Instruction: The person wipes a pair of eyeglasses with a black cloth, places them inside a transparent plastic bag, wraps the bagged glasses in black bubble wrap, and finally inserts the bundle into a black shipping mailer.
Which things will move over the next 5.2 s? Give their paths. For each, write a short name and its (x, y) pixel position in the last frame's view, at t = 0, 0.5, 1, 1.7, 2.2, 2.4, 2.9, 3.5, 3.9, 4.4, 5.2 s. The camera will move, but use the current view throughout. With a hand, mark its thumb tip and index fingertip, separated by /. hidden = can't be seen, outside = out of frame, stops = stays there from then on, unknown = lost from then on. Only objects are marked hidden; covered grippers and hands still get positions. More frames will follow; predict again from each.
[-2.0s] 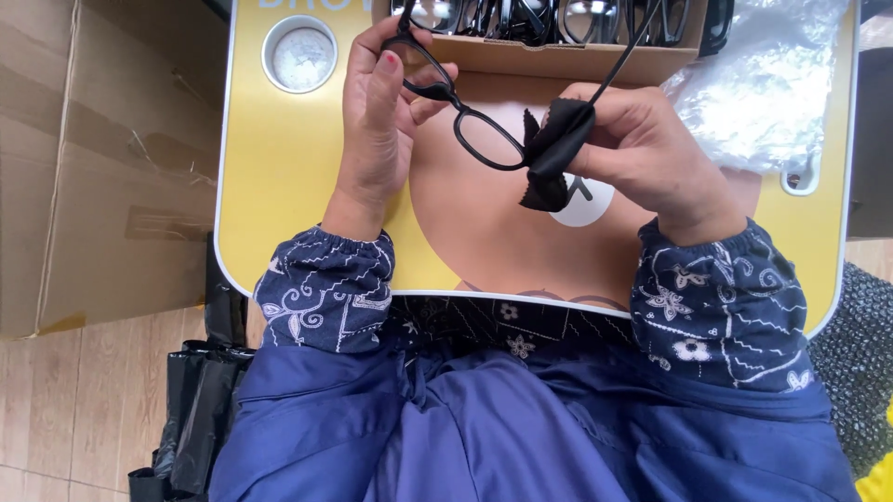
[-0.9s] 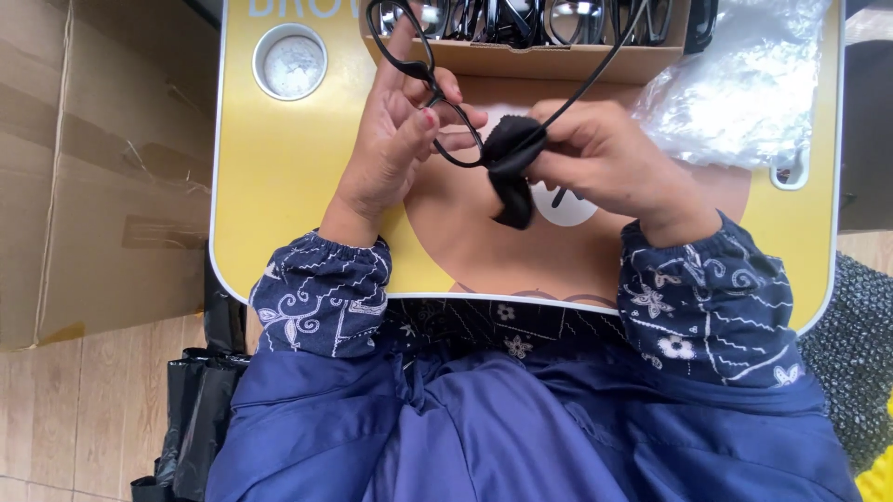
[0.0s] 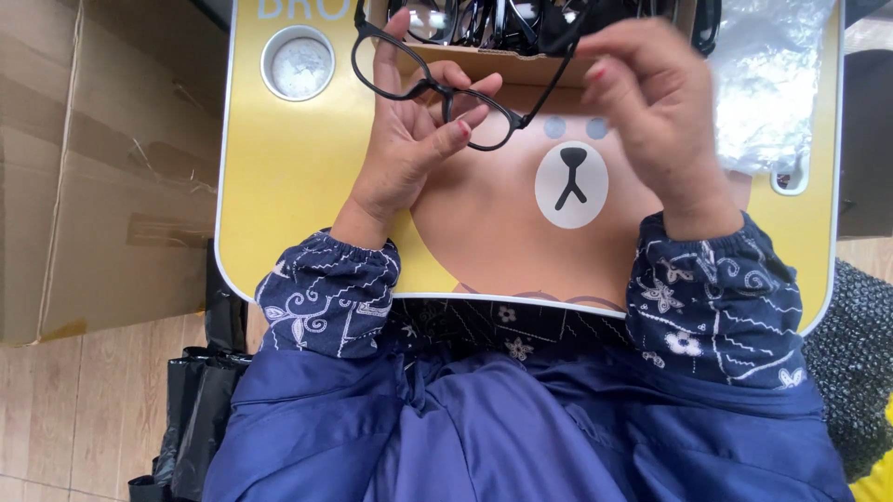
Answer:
black-framed eyeglasses: (438, 89) (474, 123) (491, 138) (492, 156) (497, 157) (500, 157) (510, 159) (523, 178) (519, 189) (519, 189) (527, 154)
transparent plastic bag: hidden hidden hidden hidden hidden hidden hidden (724, 101) (627, 89) (506, 155) (353, 144)
left hand: (470, 125)/(406, 18) (346, 65)/(389, 16) (427, 79)/(456, 96) (473, 136)/(470, 126) (478, 143)/(474, 134) (479, 146)/(476, 142) (488, 151)/(485, 145) (503, 166)/(500, 164) (495, 155)/(491, 91) (463, 122)/(424, 32) (437, 219)/(410, 205)
right hand: (599, 59)/(581, 50) (573, 82)/(568, 43) (547, 122)/(516, 90) (535, 151)/(531, 143) (574, 145)/(553, 131) (624, 91)/(611, 80) (737, 58)/(783, 39) (792, 1)/outside (660, 59)/(664, 63) (526, 147)/(516, 146) (541, 151)/(547, 150)

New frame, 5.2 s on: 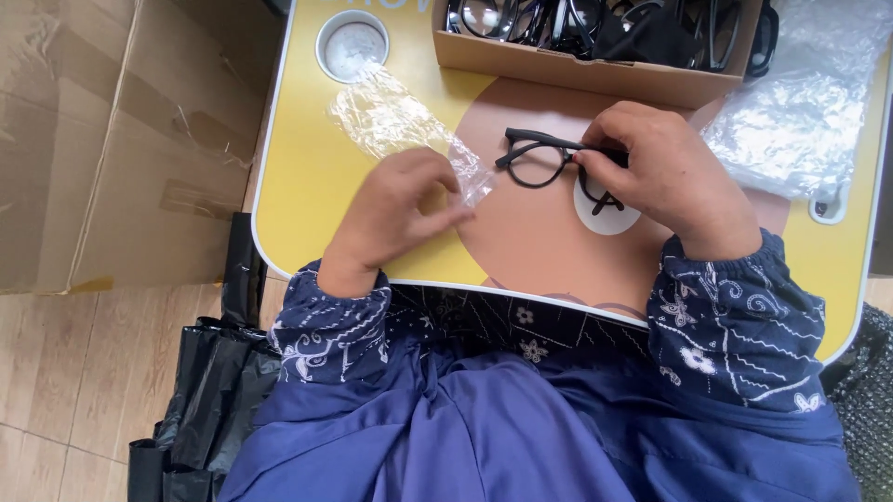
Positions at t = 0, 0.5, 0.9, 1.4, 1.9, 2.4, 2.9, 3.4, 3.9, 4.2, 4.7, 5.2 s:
black-framed eyeglasses: (569, 156) (563, 162) (556, 168) (555, 166) (551, 171) (540, 188) (537, 178) (536, 171) (530, 170) (525, 166) (538, 156) (530, 168)
transparent plastic bag: (405, 128) (393, 126) (395, 113) (392, 111) (421, 100) (407, 102) (393, 112) (390, 114) (383, 114) (382, 120) (379, 115) (378, 112)
left hand: (476, 211)/(452, 194) (459, 183)/(447, 183) (446, 160)/(449, 145) (434, 172)/(451, 148) (443, 168)/(442, 168) (436, 168)/(437, 169) (444, 170)/(446, 169) (443, 171)/(445, 165) (449, 162)/(449, 154) (446, 164)/(448, 167) (434, 161)/(447, 156) (441, 168)/(456, 156)
right hand: (584, 155)/(591, 155) (574, 160)/(578, 157) (567, 169)/(570, 163) (565, 167)/(568, 161) (559, 175)/(560, 167) (548, 193)/(551, 186) (547, 178)/(549, 177) (547, 168)/(544, 162) (540, 173)/(534, 162) (536, 168)/(530, 155) (548, 156)/(545, 148) (544, 166)/(535, 163)

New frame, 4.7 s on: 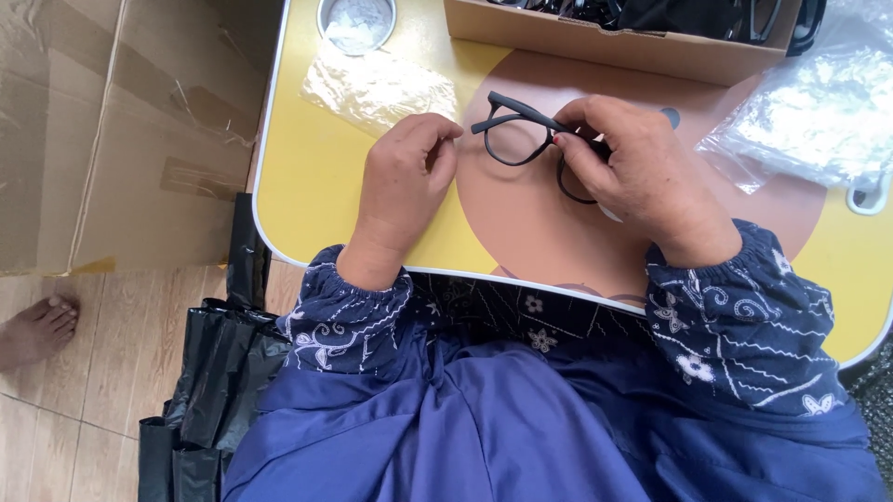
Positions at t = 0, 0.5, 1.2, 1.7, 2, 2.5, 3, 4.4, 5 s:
black-framed eyeglasses: (554, 137) (544, 150) (541, 150) (539, 149) (530, 155) (532, 149) (515, 152) (514, 145) (532, 135)
transparent plastic bag: (384, 91) (383, 88) (393, 82) (384, 103) (380, 103) (388, 98) (393, 99) (414, 75) (421, 44)
left hand: (442, 142)/(456, 136) (449, 150)/(466, 136) (447, 149)/(453, 135) (458, 141)/(459, 143) (455, 138)/(456, 137) (456, 142)/(461, 147) (496, 146)/(479, 160) (481, 141)/(483, 136) (443, 134)/(412, 133)
right hand: (564, 137)/(561, 128) (559, 148)/(550, 144) (553, 150)/(544, 144) (548, 152)/(540, 138) (541, 163)/(532, 148) (540, 152)/(533, 145) (526, 163)/(522, 126) (529, 164)/(508, 111) (543, 144)/(513, 102)

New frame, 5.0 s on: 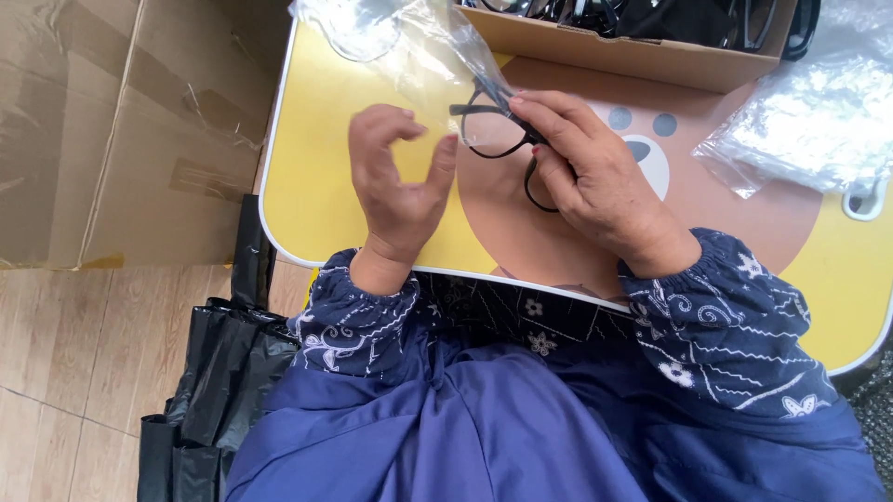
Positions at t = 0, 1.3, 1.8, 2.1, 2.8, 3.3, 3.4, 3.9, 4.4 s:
black-framed eyeglasses: (532, 137) (511, 151) (526, 138) (523, 137) (524, 137) (525, 139) (523, 142) (523, 140) (516, 143)
transparent plastic bag: (426, 49) (424, 88) (410, 76) (415, 80) (411, 78) (409, 80) (406, 80) (409, 79) (444, 95)
left hand: (445, 134)/(416, 133) (426, 109)/(434, 73) (393, 100)/(407, 68) (424, 109)/(419, 72) (419, 109)/(410, 79) (419, 110)/(412, 85) (419, 111)/(408, 83) (434, 115)/(413, 84) (471, 135)/(455, 100)
right hand: (542, 146)/(514, 105) (529, 160)/(514, 133) (544, 148)/(533, 122) (537, 152)/(526, 126) (541, 146)/(531, 122) (544, 147)/(531, 123) (541, 148)/(528, 125) (537, 148)/(526, 126) (535, 152)/(538, 129)

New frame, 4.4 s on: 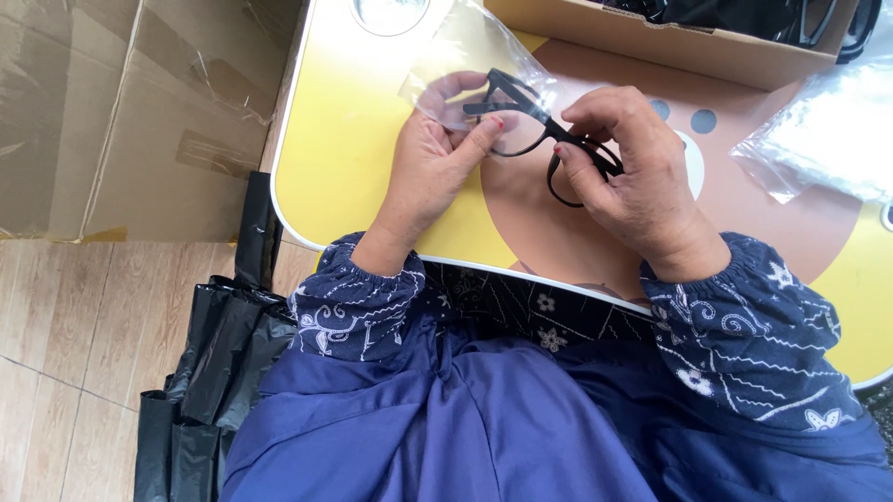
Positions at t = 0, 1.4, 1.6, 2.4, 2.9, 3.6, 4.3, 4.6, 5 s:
black-framed eyeglasses: (548, 132) (495, 97) (493, 99) (497, 129) (535, 134) (567, 127) (550, 130) stops
transparent plastic bag: (474, 77) (495, 94) (493, 96) (519, 138) (561, 136) (595, 132) (564, 131) stops
left hand: (501, 122)/(485, 83) (528, 171)/(531, 117) (525, 168)/(528, 114) (546, 233)/(562, 208) (538, 160)/(562, 130) (573, 180)/(592, 144) (778, 433)/(838, 445) (750, 424)/(796, 416) (774, 425)/(801, 409)
right hand: (568, 144)/(575, 119) (554, 154)/(550, 100) (558, 154)/(550, 105) (584, 125)/(598, 120) (662, 126)/(621, 85) (748, 144)/(755, 119) (850, 422)/(876, 423) (801, 399)/(820, 407) (826, 412)/(827, 415)

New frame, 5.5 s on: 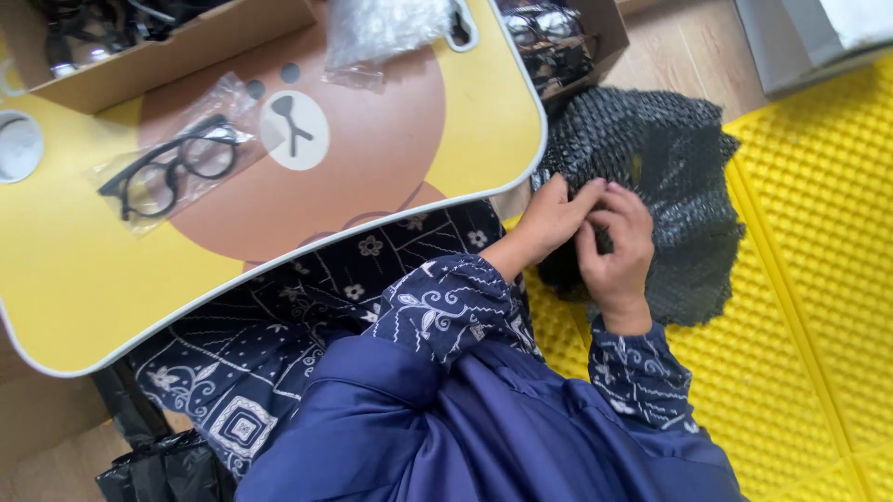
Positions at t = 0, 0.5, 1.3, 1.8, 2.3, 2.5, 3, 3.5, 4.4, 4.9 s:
black-framed eyeglasses: (174, 166) (174, 166) (174, 166) (187, 117) (193, 116) (209, 104) (217, 49) (134, 129) (130, 134) (126, 129)
transparent plastic bag: (181, 159) (181, 159) (181, 159) (196, 123) (203, 122) (218, 110) (221, 46) (138, 129) stops
black bubble wrap sheet: (628, 174) (492, 159) (168, 216) (162, 193) (143, 190) (146, 195) (171, 194) (199, 211) (164, 202) (169, 196)
left hand: (585, 183)/(579, 203) (450, 159)/(466, 152) (86, 178)/(11, 135) (71, 139)/(3, 105) (53, 130)/(8, 95) (57, 134)/(2, 91) (89, 142)/(68, 92) (132, 139)/(129, 109) (100, 150)/(77, 97) (80, 147)/(55, 93)
right hand: (583, 215)/(588, 216) (616, 151)/(632, 101) (203, 145)/(152, 116) (200, 133)/(154, 92) (203, 123)/(171, 85) (234, 100)/(194, 63) (261, 41)/outside (170, 120)/(124, 88) (172, 113)/(132, 48) (179, 116)/(164, 60)

